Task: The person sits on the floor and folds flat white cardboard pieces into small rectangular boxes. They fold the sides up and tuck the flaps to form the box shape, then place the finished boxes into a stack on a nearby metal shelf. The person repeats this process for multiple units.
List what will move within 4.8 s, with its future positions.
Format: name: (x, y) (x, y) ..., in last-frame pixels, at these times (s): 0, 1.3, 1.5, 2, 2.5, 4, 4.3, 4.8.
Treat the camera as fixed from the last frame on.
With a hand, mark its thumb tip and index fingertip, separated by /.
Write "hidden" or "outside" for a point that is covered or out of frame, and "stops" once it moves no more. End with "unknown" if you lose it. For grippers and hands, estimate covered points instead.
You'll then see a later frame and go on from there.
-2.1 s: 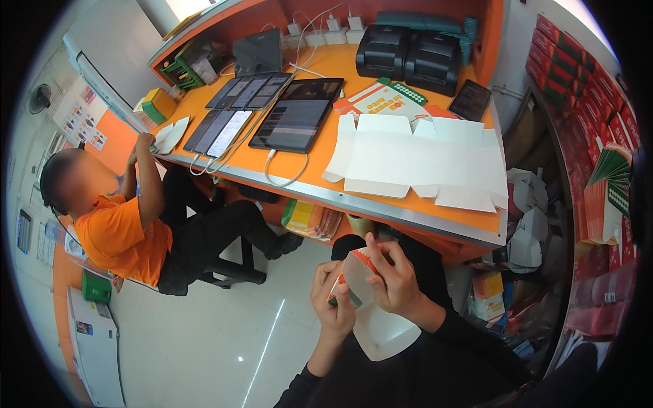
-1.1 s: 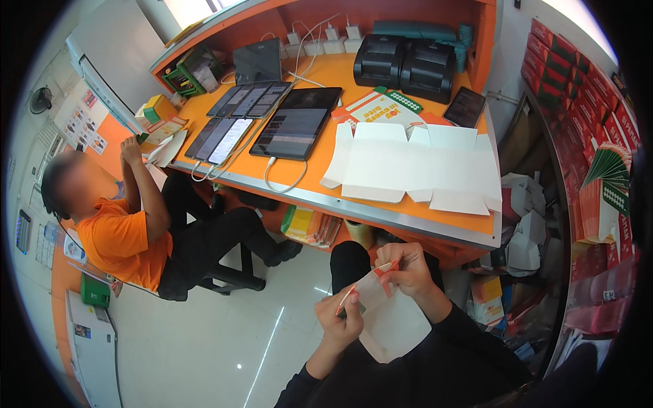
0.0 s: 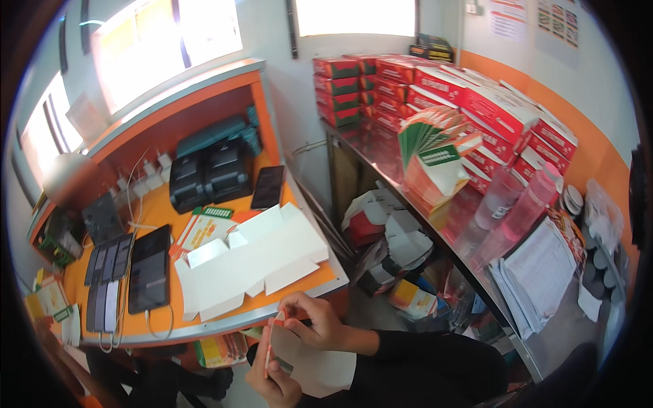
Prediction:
folded printed paper food box: (311, 359) (528, 262) (524, 257) (525, 239) (530, 213) (456, 154) (445, 152) (449, 175)
large stack of nested food boxes: (434, 158) (435, 156) (437, 156) (448, 157) (442, 165) (442, 168) (435, 166) (443, 181)
left hand: (275, 361)/(266, 335) (441, 201)/(445, 194) (445, 202)/(447, 195) (444, 205)/(441, 178) (436, 144)/(421, 121) (443, 156)/(426, 131) (425, 152)/(418, 126) (437, 160)/(431, 135)
right hand: (285, 335)/(282, 306) (496, 264)/(518, 241) (494, 261)/(516, 240) (493, 248)/(515, 225) (490, 224)/(514, 203) (427, 191)/(455, 151) (419, 183)/(454, 149) (442, 163)/(458, 116)

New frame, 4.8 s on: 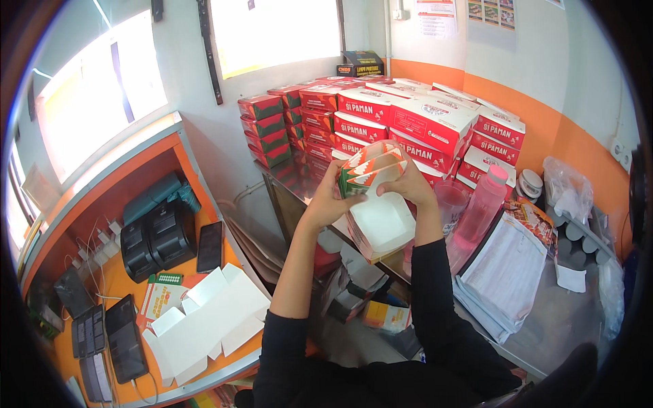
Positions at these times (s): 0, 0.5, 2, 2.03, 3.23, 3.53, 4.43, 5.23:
folded printed paper food box: (380, 204) (376, 198) (367, 200) (364, 202) (361, 221) (350, 208) (361, 213) (380, 188)
large stack of nested food boxes: (377, 209) (374, 208) (368, 210) (365, 211) (363, 215) (358, 208) (370, 209) (384, 200)
left hand: (363, 192)/(354, 167) (364, 167)/(350, 156) (346, 185)/(342, 173) (347, 190)/(344, 180) (345, 217)/(324, 199) (325, 200)/(322, 189) (310, 180)/(320, 170) (365, 150)/(368, 135)
right hand: (369, 194)/(381, 138) (397, 149)/(376, 143) (386, 188)/(387, 162) (386, 188)/(387, 163) (392, 195)/(389, 180) (387, 221)/(400, 181) (359, 261)/(382, 227) (380, 250)/(396, 218)

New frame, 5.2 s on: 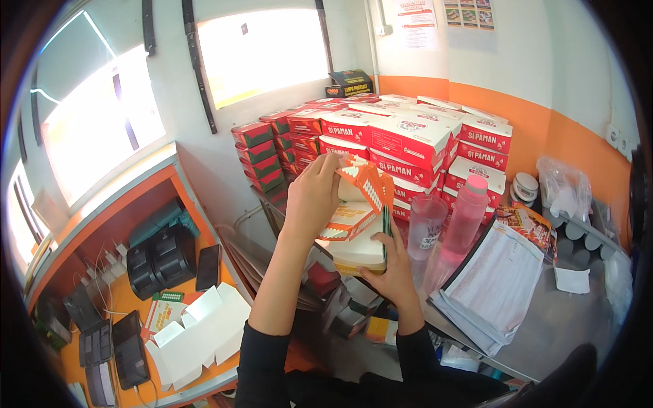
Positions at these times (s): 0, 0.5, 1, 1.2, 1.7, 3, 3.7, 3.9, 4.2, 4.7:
folded printed paper food box: (352, 209) (350, 206) (344, 237) (321, 279) (239, 331) (182, 362) (179, 372) (184, 376) (192, 391) (187, 365)
large stack of nested food boxes: (362, 219) (367, 224) (364, 195) (357, 200) (353, 231) stops
small stack of nested food boxes: hidden hidden hidden hidden hidden (269, 359) (205, 298) (200, 296) (209, 320) (207, 351)
left hand: (336, 174)/(338, 160) (332, 172)/(332, 161) (330, 201)/(325, 193) (304, 263)/(291, 256) (193, 307)/(188, 313) (129, 342)/(124, 344) (141, 345)/(128, 347) (163, 357)/(133, 359) (169, 363)/(128, 378) (172, 371)/(169, 349)
right hand: (363, 267)/(376, 237) (360, 255)/(389, 217) (361, 259)/(386, 239) (347, 285)/(374, 275) (318, 288)/(336, 257) (275, 327)/(291, 301) (220, 333)/(219, 271) (221, 330)/(209, 273) (233, 359)/(206, 296) (243, 380)/(208, 329)

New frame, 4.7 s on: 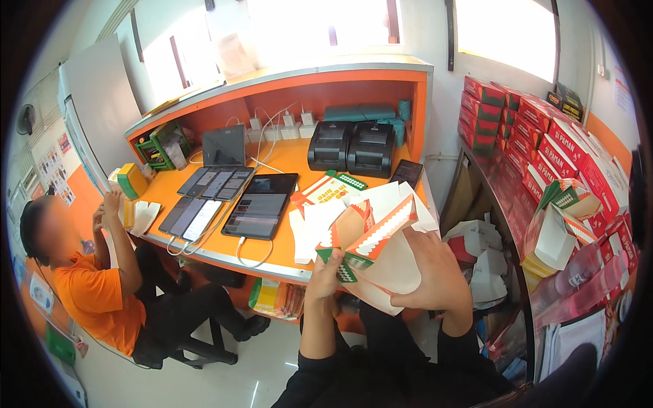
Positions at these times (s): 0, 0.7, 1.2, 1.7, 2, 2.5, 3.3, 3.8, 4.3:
folded printed paper food box: (352, 250) (399, 280) (397, 264) (398, 332) (509, 322) (588, 324) (584, 215) hidden hidden
small stack of nested food boxes: (390, 250) (413, 284) (411, 272) (406, 339) (508, 332) (579, 327) (580, 222) hidden hidden
left hand: (336, 248)/(340, 225) (374, 278)/(379, 231) (388, 316)/(390, 251) (390, 377)/(401, 384) (462, 349)/(493, 317) (579, 212)/(585, 188) (578, 185)/(581, 172) (584, 203)/(589, 185) (577, 200)/(572, 159)
right hand: (400, 295)/(408, 231) (401, 316)/(401, 258) (377, 314)/(391, 251) (392, 304)/(395, 275) (484, 292)/(503, 270) (544, 297)/(570, 286) (556, 232)/(574, 213) (540, 234)/(556, 210) (536, 239)/(568, 216)

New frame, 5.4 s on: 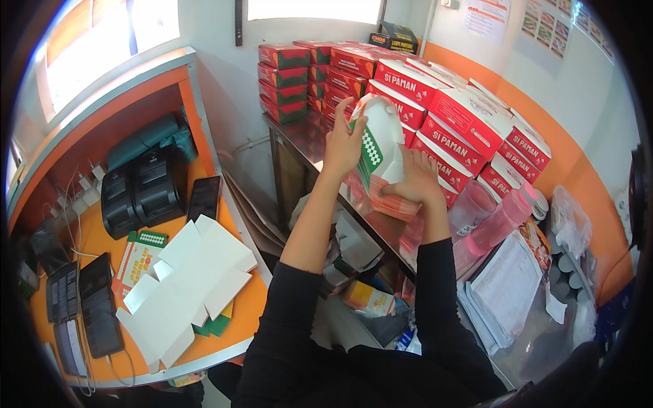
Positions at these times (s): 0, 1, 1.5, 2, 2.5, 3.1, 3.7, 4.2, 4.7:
large stack of nested food boxes: (386, 163) (352, 195) (379, 221) (385, 215) (389, 214) (393, 163) hidden hidden hidden
flat white cardboard box blank: (187, 291) (187, 291) (187, 291) (187, 291) (187, 291) (187, 291) (187, 291) (170, 282) (187, 267)
left hand: (367, 120)/(351, 101) (311, 161)/(310, 159) (354, 150)/(338, 144) (312, 175)/(335, 169) (319, 171)/(346, 176) (302, 175)/(289, 156) outside/(219, 407) (220, 319)/(192, 291) (208, 309)/(193, 287)
right hand: (386, 196)/(405, 146) (372, 252)/(373, 178) (401, 292)/(434, 209) (453, 249)/(433, 219) (457, 241)/(428, 217) (380, 222)/(408, 202) unknown

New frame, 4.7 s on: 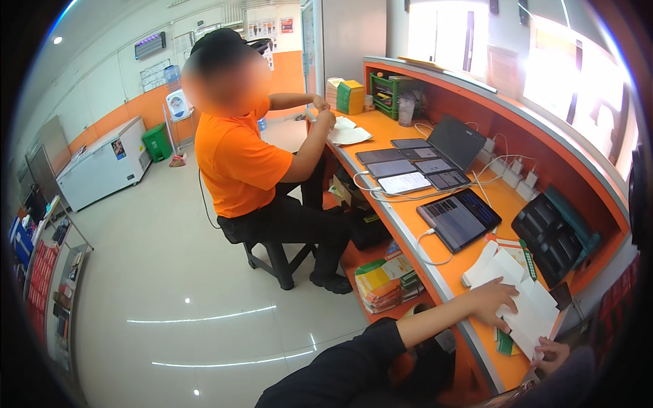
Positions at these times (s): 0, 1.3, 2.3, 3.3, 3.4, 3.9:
flat white cardboard box blank: (515, 301) (560, 248) (589, 241) (601, 212) (595, 212) (588, 212)
left hand: (502, 331)/(511, 313) (551, 267)/(549, 266) (595, 248)/(607, 230) (603, 195)/(606, 195) (604, 195)/(606, 195) (603, 221)/(602, 214)
right hand: (531, 364)/(542, 343) (602, 246)/(606, 237) (621, 239)/(624, 219) (608, 218)/(619, 213) (614, 216)/(618, 215) (619, 218)/(619, 215)

